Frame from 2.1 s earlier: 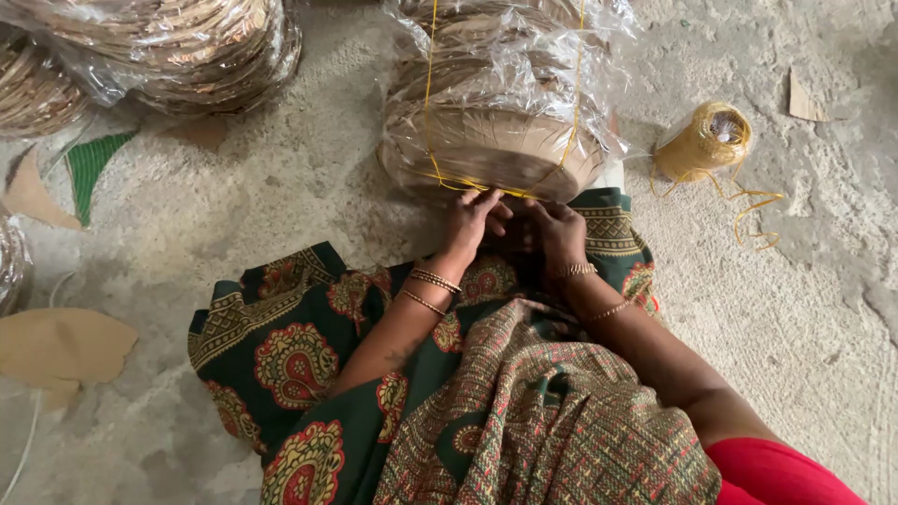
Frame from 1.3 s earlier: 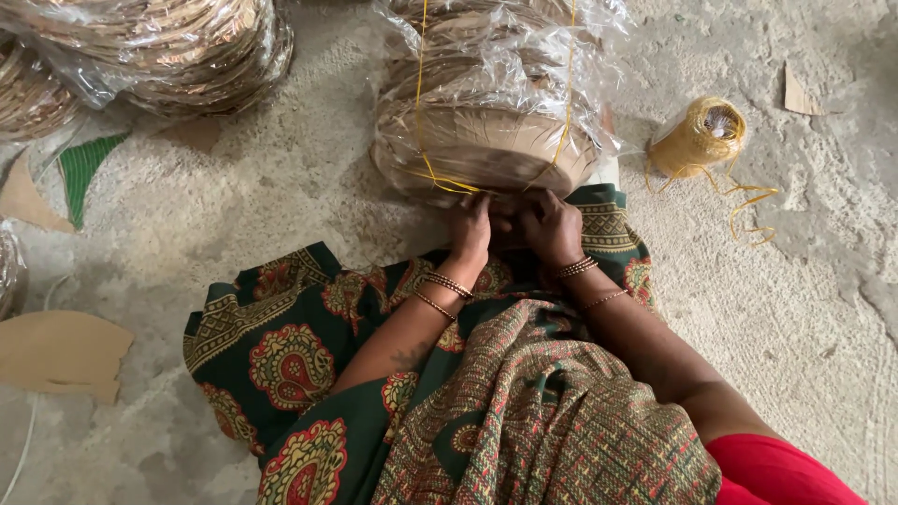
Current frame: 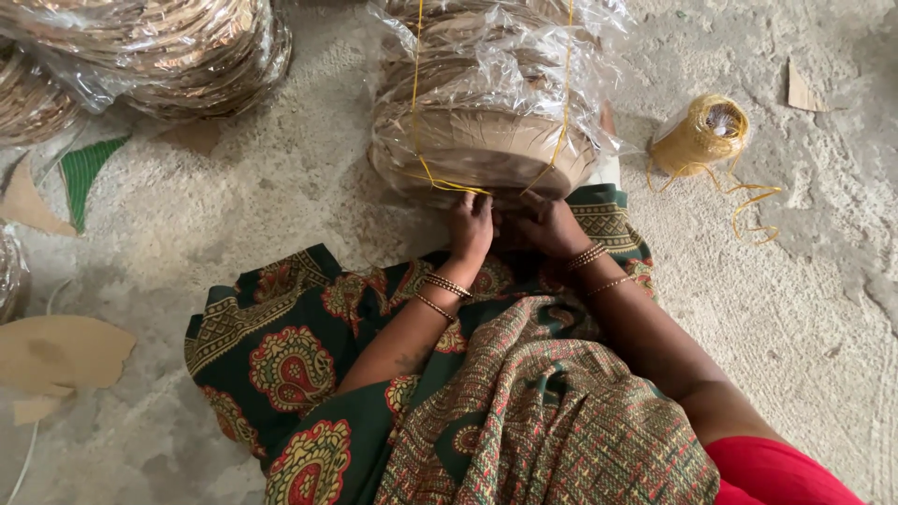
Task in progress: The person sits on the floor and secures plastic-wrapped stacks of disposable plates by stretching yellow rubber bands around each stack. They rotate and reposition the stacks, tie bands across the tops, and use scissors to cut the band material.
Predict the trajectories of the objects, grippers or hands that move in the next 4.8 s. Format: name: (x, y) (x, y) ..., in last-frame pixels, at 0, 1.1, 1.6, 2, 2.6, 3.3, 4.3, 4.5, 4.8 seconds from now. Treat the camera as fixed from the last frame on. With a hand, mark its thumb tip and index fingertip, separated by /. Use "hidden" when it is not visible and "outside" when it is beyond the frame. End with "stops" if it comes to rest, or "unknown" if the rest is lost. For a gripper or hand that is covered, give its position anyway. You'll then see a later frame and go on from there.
left hand: (491, 196)/(490, 192) (493, 193)/(492, 188) (449, 194)/(442, 196) (434, 191)/(434, 185) (429, 196)/(434, 196) (482, 243)/(481, 234) (508, 228)/(501, 203) (506, 225)/(497, 201) (513, 232)/(506, 216)
right hand: (517, 222)/(513, 197) (509, 196)/(508, 209) (529, 195)/(521, 197) (532, 217)/(535, 212) (514, 227)/(515, 218) (453, 242)/(460, 233) (404, 214)/(397, 186) (419, 204)/(405, 175) (451, 215)/(459, 200)

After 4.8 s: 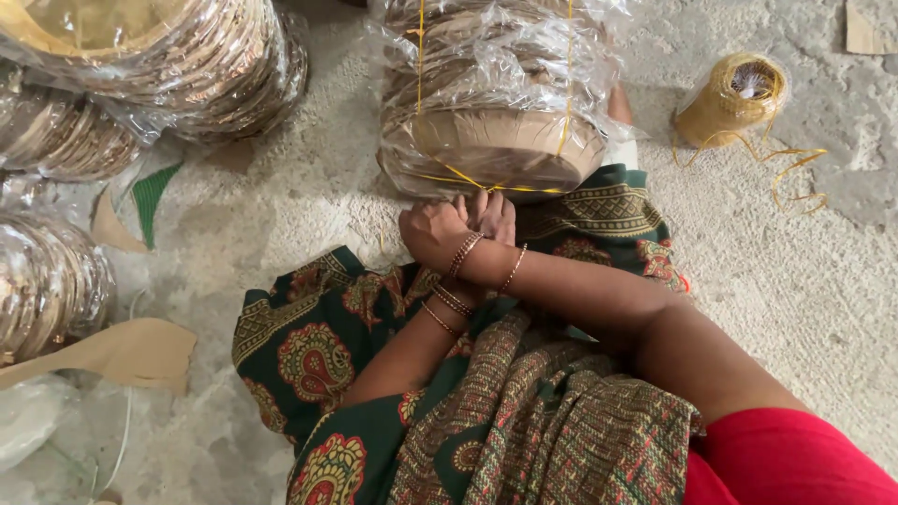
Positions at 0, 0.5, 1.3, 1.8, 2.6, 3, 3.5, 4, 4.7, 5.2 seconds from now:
length of yellow twine: (492, 188) (485, 181) (486, 189) (480, 194) (475, 196) (486, 205) (481, 199) stops
left hand: (513, 223)/(505, 207) (486, 215)/(490, 192) (497, 217)/(492, 215) (458, 215)/(464, 204) (457, 211)/(458, 192) (453, 206)/(454, 205) (449, 214)/(454, 205) (460, 197)/(456, 189) (461, 196)/(453, 185) (442, 215)/(452, 194)
right hand: (459, 213)/(465, 198) (447, 230)/(437, 207) (503, 202)/(493, 199) (492, 244)/(484, 219) (495, 238)/(479, 224) (515, 246)/(502, 226) (514, 235)/(501, 226) (500, 227)/(496, 224) stops

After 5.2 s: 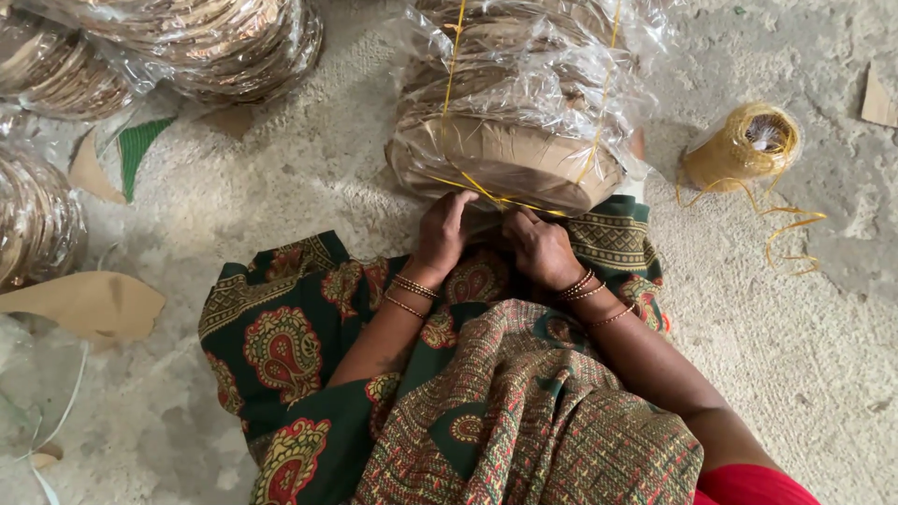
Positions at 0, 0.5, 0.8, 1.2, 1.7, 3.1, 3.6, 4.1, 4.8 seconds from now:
left hand: (457, 213)/(472, 193) (463, 204)/(475, 192) (465, 207)/(478, 190) (470, 221)/(482, 192) (479, 207)/(484, 189) (464, 218)/(480, 193) (484, 221)/(484, 220) (498, 230)/(498, 224) (504, 224)/(508, 219)
right hand: (517, 240)/(510, 230) (516, 239)/(511, 230) (516, 240)/(511, 231) (517, 240)/(510, 230) (516, 241)/(511, 231) (509, 237)/(511, 230) (515, 233)/(513, 227) (521, 221)/(518, 220) (512, 240)/(514, 234)

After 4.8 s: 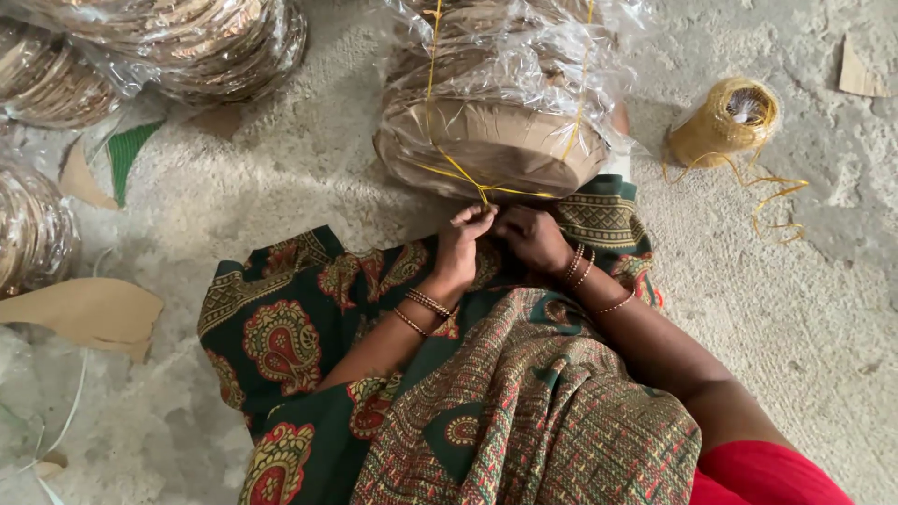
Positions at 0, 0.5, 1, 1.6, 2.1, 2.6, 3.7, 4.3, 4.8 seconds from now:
length of yellow twine: (483, 189) (484, 188) (485, 190) (481, 192) (479, 191) (478, 194) (470, 199) (453, 193) (469, 197)
left hand: (490, 215)/(494, 210) (494, 215)/(496, 209) (489, 220)/(495, 213) (478, 218)/(478, 225) (484, 220)/(485, 222) (479, 231)/(480, 226) (475, 227)/(480, 216) (455, 207)/(447, 205) (446, 218)/(451, 212)
right hand: (499, 231)/(501, 225) (494, 236)/(501, 226) (506, 236)/(507, 231) (490, 214)/(498, 206) (489, 208)/(485, 214) (489, 208)/(482, 218) (494, 216)/(494, 218) (472, 230)/(474, 207) (485, 222)/(488, 216)

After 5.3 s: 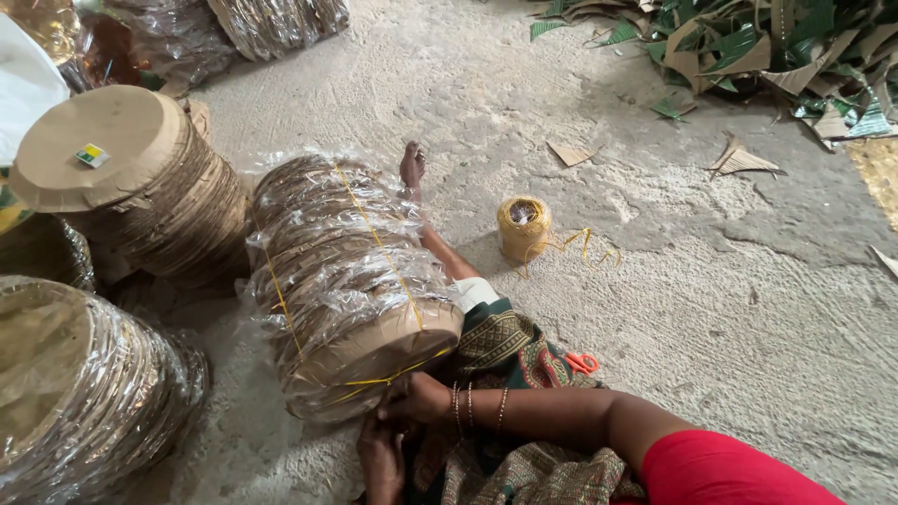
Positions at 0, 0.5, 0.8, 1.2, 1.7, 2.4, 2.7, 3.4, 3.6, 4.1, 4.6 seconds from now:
length of yellow twine: (390, 377) (391, 380) (395, 384) (401, 382) (394, 384) (398, 385) (398, 385) (389, 391) (386, 389) (380, 391) (381, 396)
left hand: (386, 413)/(391, 398) (390, 418)/(401, 407) (395, 413)/(401, 411) (405, 412)/(412, 413) (401, 417)/(404, 414) (401, 409)/(408, 405) (401, 411)/(406, 403) (387, 407)/(394, 407) (390, 414)/(395, 413) (380, 416)/(387, 413) (398, 409)/(388, 398)
right hand: (383, 417)/(382, 410) (388, 409)/(384, 403) (403, 407)/(391, 394) (408, 409)/(397, 391) (406, 408)/(391, 391) (408, 413)/(402, 396) (422, 418)/(407, 398) (415, 388)/(413, 374) (418, 394)/(410, 385) (404, 394)/(397, 391) (424, 413)/(405, 395)

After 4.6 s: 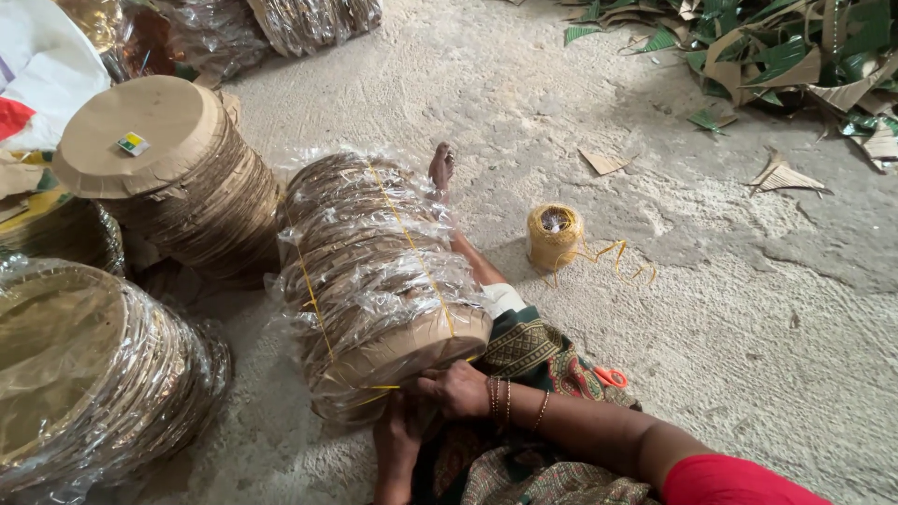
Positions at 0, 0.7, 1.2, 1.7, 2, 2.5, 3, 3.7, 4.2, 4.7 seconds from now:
length of yellow twine: (397, 387) (398, 376) (408, 372) (409, 377) (412, 376) (402, 381) (404, 380) (412, 380) (414, 376) (400, 373)
left hand: (413, 401)/(404, 390) (406, 392)/(406, 383) (399, 391)/(406, 386) (407, 397)/(410, 392) (411, 401)/(415, 389) (408, 405)/(409, 392) (410, 403)/(405, 388) (415, 405)/(419, 391) (399, 396)/(394, 389) (364, 403)/(358, 399)
right hand: (440, 406)/(422, 387) (416, 414)/(406, 401) (416, 388)/(410, 392) (428, 401)/(426, 387) (427, 423)/(418, 403) (414, 401)/(410, 381) (415, 393)/(407, 377) (435, 402)/(430, 386) (443, 375)/(441, 373) (442, 371)/(440, 362)

